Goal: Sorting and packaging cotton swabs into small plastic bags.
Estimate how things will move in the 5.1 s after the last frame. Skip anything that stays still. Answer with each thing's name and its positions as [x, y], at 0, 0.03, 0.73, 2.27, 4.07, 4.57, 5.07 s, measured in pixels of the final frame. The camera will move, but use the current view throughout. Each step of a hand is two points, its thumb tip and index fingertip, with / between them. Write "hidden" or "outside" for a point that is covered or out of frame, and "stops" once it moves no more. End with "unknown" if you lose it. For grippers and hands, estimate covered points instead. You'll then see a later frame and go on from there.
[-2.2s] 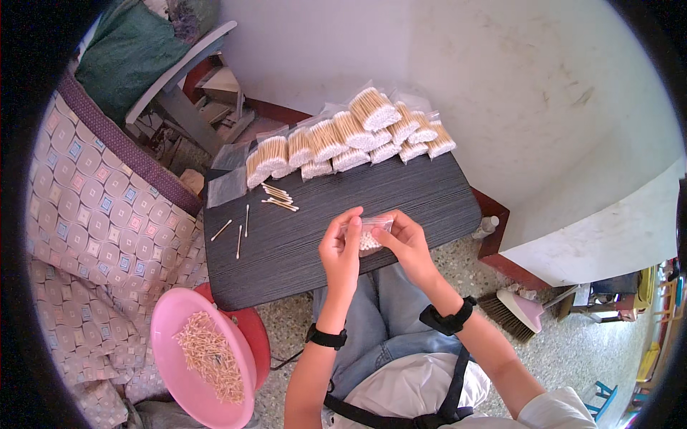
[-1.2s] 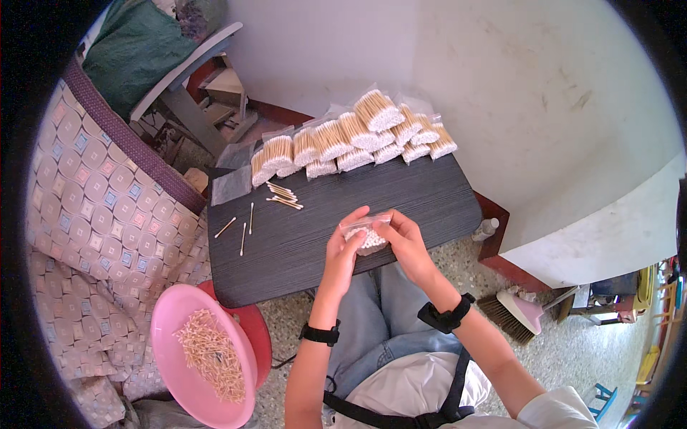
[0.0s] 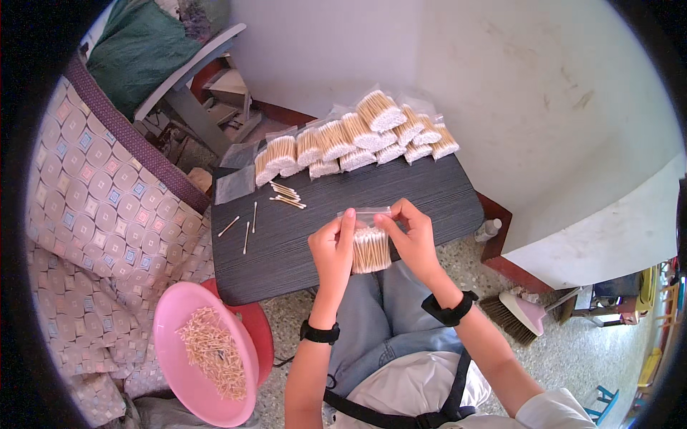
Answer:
clear plastic bag of cotton swabs: [370, 245] [371, 245] [376, 249] [377, 215] [382, 217] stops
left hand: [350, 210]/[357, 223] [351, 210]/[358, 224] [369, 230]/[373, 228] [375, 229]/[358, 202] [378, 231]/[367, 206] [378, 231]/[368, 206] unknown
right hand: [376, 218]/[387, 220] [376, 218]/[387, 220] [383, 219]/[392, 222] [388, 212]/[391, 202] [399, 220]/[398, 222] [392, 203]/[396, 206] [389, 197]/[394, 203]

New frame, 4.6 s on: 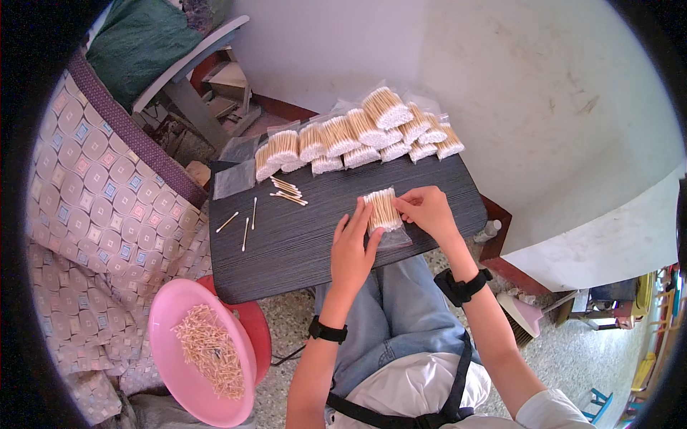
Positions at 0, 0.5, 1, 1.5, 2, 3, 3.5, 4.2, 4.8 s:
right hand: [395, 202]/[398, 205] [392, 195]/[396, 202] [391, 189]/[393, 193] [388, 188]/[389, 189] [392, 197]/[394, 194] [388, 191]/[383, 190] [390, 203]/[389, 185] [386, 206]/[386, 184] [388, 198]/[387, 187]

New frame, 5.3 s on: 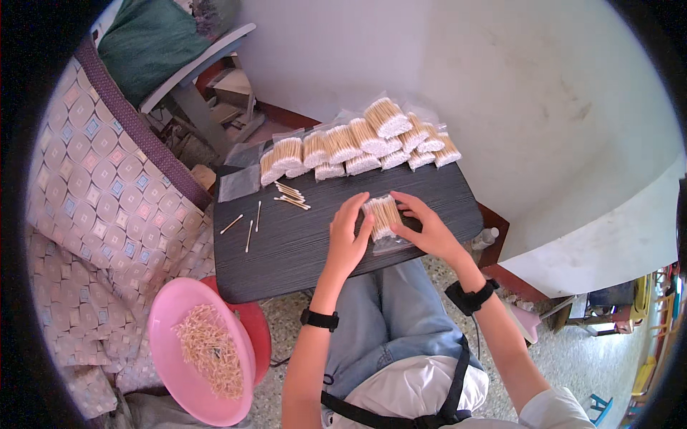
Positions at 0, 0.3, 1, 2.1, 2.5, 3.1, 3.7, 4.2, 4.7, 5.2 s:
bunch of cotton swabs: [291, 195] [291, 195] [291, 195] [314, 213] [327, 224] [325, 233] [327, 235] [329, 236] [328, 238] [326, 242]
left hand: [371, 215]/[366, 196] [378, 228]/[378, 206] [386, 234]/[386, 206] [306, 209]/[298, 187] [333, 235]/[327, 213] [322, 261]/[312, 234] [317, 268]/[315, 244] [304, 261]/[303, 239] [310, 255]/[311, 234] [304, 252]/[308, 236]
right hand: [394, 223]/[395, 191] [396, 239]/[390, 202] [411, 221]/[406, 203] [420, 213]/[416, 209] [424, 213]/[418, 207] [335, 263]/[327, 235] [338, 275]/[336, 242] [337, 269]/[330, 242] [339, 260]/[329, 237] [334, 253]/[324, 231]

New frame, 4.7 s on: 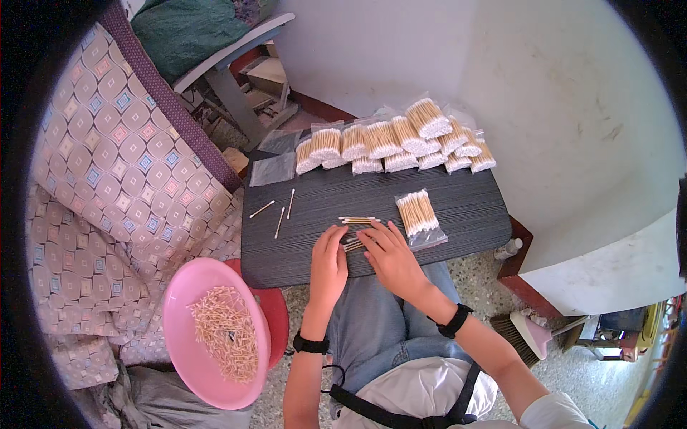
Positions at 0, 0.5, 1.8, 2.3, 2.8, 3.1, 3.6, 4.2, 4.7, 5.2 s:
single cotton swab: [279, 223] [279, 223] [319, 224] [333, 228] [346, 232] [346, 232] hidden hidden hidden hidden
single cotton swab: [291, 204] [291, 204] [291, 204] [348, 197] [363, 217] [363, 217] hidden hidden hidden hidden
single cotton swab: [262, 209] [262, 209] [262, 209] [262, 209] [262, 209] [264, 209] [347, 227] hidden hidden hidden
left hand: [339, 248]/[342, 227] [333, 244]/[339, 229] [312, 231]/[317, 214] [348, 223]/[350, 208] [293, 215]/[287, 204] [270, 222]/[262, 204] [345, 235]/[349, 223] [344, 215]/[348, 205] [326, 215]/[335, 201] [353, 253]/[350, 227]
right hand: [367, 255]/[360, 232] [364, 248]/[356, 225] [363, 245]/[359, 224] [366, 239]/[364, 217] [367, 238]/[366, 216] [368, 238]/[368, 217] [366, 235]/[363, 213] [367, 232]/[357, 219] [370, 223]/[361, 208] [374, 254]/[364, 226]

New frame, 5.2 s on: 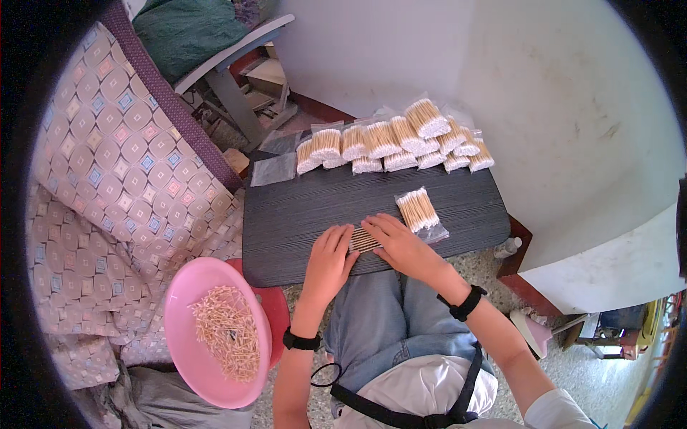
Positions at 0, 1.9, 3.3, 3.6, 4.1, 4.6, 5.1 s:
bunch of cotton swabs: [364, 239] [369, 250] [399, 258] [407, 267] [422, 267] [443, 253] [439, 253]
left hand: [355, 252]/[351, 226] [358, 255]/[356, 250] [382, 256]/[392, 259] [397, 262]/[405, 266] [414, 264]/[416, 263] [421, 249]/[419, 239] [416, 247]/[414, 244]
right hand: [375, 252]/[366, 225] [383, 254]/[378, 243] [400, 266]/[399, 251] [416, 274]/[411, 260] [426, 274]/[428, 264] [450, 263]/[455, 267] [447, 261]/[446, 269]

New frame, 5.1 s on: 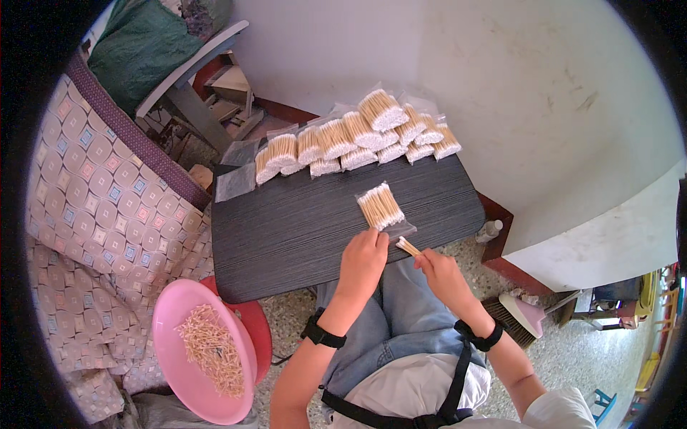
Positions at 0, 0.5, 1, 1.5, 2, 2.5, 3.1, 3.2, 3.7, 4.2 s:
bunch of cotton swabs: [411, 249] [411, 250] [408, 241] [404, 232] [401, 224] [401, 221] [397, 217] [397, 215] hidden hidden
left hand: [386, 245]/[383, 242] [385, 240]/[381, 238] [386, 236]/[382, 233] [394, 234]/[391, 228] [394, 234]/[392, 213] [392, 233]/[389, 227] [402, 237]/[394, 214] [399, 235]/[393, 218] [392, 230]/[391, 203] [392, 232]/[392, 203]
right hand: [420, 256]/[420, 264] [420, 259]/[419, 266] [415, 251]/[415, 260] [410, 241]/[407, 253] [408, 230]/[405, 242] [409, 229]/[406, 243] [408, 222]/[410, 233] [406, 222]/[409, 232] [401, 221]/[406, 224] [403, 220]/[404, 223]

